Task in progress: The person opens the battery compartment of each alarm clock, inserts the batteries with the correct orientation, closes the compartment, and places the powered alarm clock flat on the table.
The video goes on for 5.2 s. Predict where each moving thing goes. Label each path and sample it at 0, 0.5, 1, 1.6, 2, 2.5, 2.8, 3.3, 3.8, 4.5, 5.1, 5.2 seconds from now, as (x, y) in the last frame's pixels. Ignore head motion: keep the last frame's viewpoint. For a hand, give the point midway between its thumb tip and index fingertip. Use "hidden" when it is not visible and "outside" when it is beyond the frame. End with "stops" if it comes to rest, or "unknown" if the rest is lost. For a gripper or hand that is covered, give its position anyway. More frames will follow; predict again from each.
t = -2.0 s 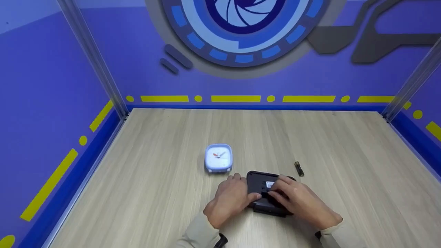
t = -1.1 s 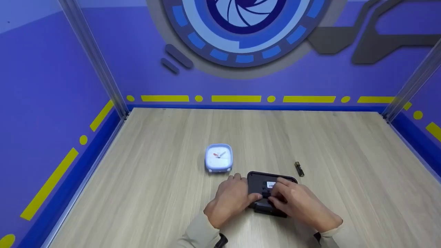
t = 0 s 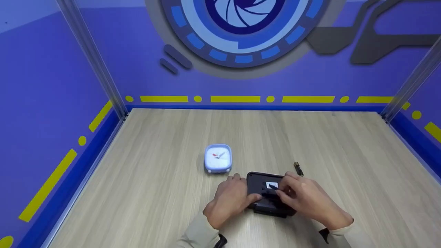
black battery cover: (274, 187) (282, 187) (285, 185) (286, 185) (287, 184) (290, 182) (292, 182) (303, 177) (311, 172) (311, 181) (310, 188) (310, 188)
right hand: (281, 194) (289, 190) (291, 189) (291, 189) (292, 189) (295, 188) (297, 187) (306, 182) (318, 181) (318, 187) (317, 194) (318, 194)

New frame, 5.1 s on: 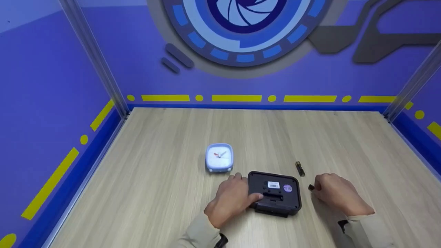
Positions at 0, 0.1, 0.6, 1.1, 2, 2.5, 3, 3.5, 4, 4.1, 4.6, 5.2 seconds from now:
black and gold battery: (300, 169) (300, 169) (300, 169) (300, 169) (299, 168) (299, 168) (305, 162) (302, 161) (296, 166) (294, 168) (288, 176) (283, 188)
right hand: (318, 193) (319, 194) (314, 191) (314, 176) (306, 171) (307, 178) (311, 167) (307, 166) (301, 170) (299, 171) (292, 176) (285, 188)

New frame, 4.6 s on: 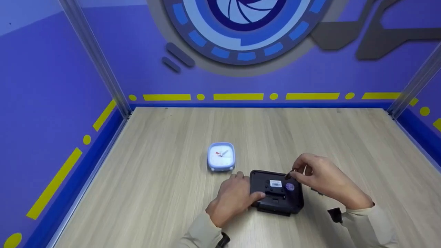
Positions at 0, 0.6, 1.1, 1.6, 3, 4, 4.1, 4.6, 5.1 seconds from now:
black and gold battery: (289, 175) (284, 187) (284, 189) (281, 191) (267, 190) (269, 188) (269, 188) (266, 190) hidden
right hand: (294, 175) (287, 186) (287, 189) (285, 191) (267, 194) (270, 192) (270, 193) (266, 194) (270, 196)

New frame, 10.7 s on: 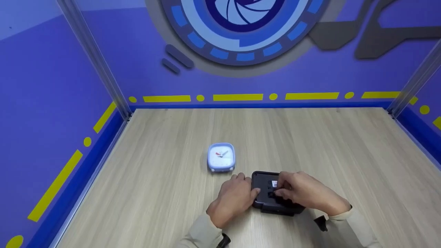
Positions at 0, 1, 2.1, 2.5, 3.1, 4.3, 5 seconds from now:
right hand: (279, 194) (283, 195) (284, 198) (286, 197) (290, 193) stops

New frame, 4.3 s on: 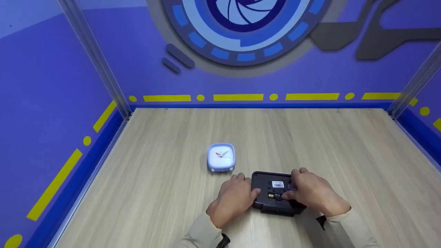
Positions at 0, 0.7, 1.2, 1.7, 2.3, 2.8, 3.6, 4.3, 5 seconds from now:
right hand: (290, 193) (289, 193) (286, 191) (284, 192) (284, 190) (286, 179) (281, 180) (275, 175) (273, 176)

